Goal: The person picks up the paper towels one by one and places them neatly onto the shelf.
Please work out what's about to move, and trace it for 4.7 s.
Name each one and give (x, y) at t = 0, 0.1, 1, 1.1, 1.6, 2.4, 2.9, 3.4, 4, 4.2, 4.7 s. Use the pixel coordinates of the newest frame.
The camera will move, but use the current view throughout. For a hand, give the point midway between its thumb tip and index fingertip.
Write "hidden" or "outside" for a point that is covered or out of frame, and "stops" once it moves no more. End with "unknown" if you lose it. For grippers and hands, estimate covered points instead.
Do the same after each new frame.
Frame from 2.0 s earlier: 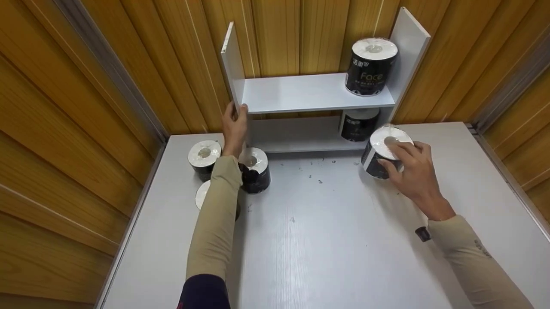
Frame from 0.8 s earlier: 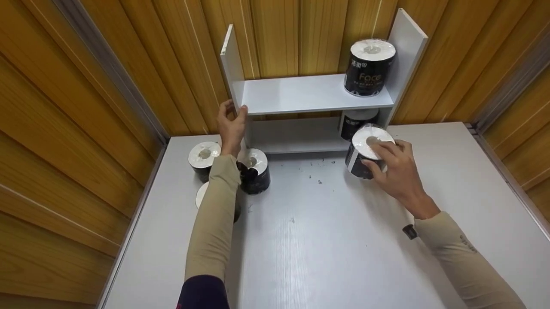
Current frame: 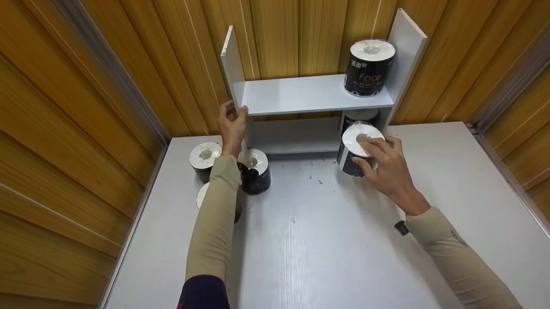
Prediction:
black-wrapped paper roll: (359, 149) (359, 148) (347, 144) (345, 144) (342, 144) (332, 141) (329, 138) (327, 136) (325, 135) stops
right hand: (361, 152) (359, 151) (349, 148) (346, 147) (341, 147) (331, 142) (328, 140) (325, 139) (323, 137) stops

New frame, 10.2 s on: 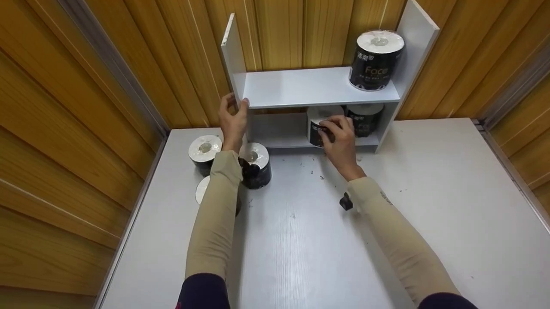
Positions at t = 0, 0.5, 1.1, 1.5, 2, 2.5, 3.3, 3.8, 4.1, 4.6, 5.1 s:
right hand: (323, 129) (324, 127) (324, 124) (323, 121) (324, 122) (330, 124) (342, 126) (364, 119) (381, 113) (396, 103) (408, 97)

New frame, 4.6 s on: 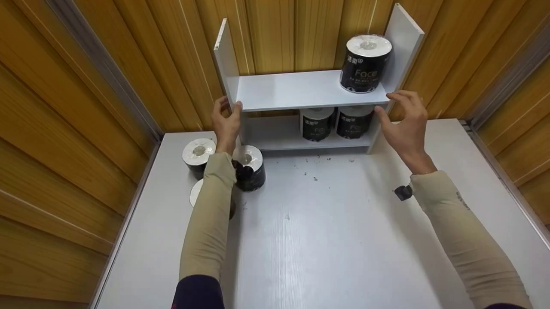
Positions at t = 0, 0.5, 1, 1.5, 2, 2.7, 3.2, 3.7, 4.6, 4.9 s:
left hand: (240, 102) (240, 106) (239, 115) (238, 127) (235, 147) (237, 176) (230, 182) (223, 193) (221, 204) (222, 204)
right hand: (385, 104) (397, 98) (398, 94) (394, 91) (389, 94) (388, 99) stops

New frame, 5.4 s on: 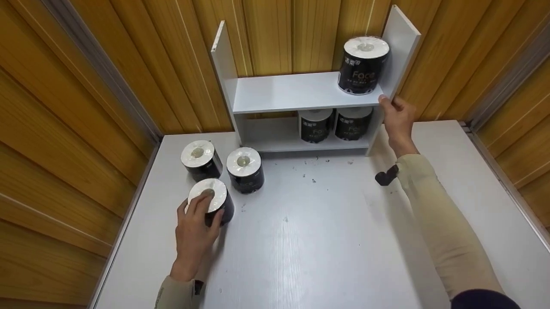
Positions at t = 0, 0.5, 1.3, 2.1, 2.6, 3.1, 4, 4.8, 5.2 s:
black-wrapped paper roll: (211, 203) (210, 203) (209, 203) (216, 204) (221, 205) (224, 202) (228, 194) (237, 183) (241, 177)
left hand: (221, 205) (220, 205) (219, 204) (225, 206) (231, 207) (234, 204) (239, 196) (248, 187) (251, 183)

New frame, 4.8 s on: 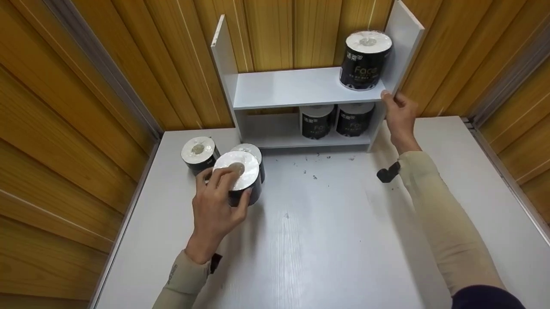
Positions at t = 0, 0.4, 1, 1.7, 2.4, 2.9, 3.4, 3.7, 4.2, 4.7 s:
black-wrapped paper roll: (237, 179) (242, 174) (247, 166) (253, 160) (264, 150) (267, 145) (269, 138) (271, 135) (276, 129) (282, 121)
left hand: (248, 184) (252, 180) (256, 172) (263, 165) (273, 158) (278, 151) (280, 146) (283, 143) (288, 137) (294, 128)

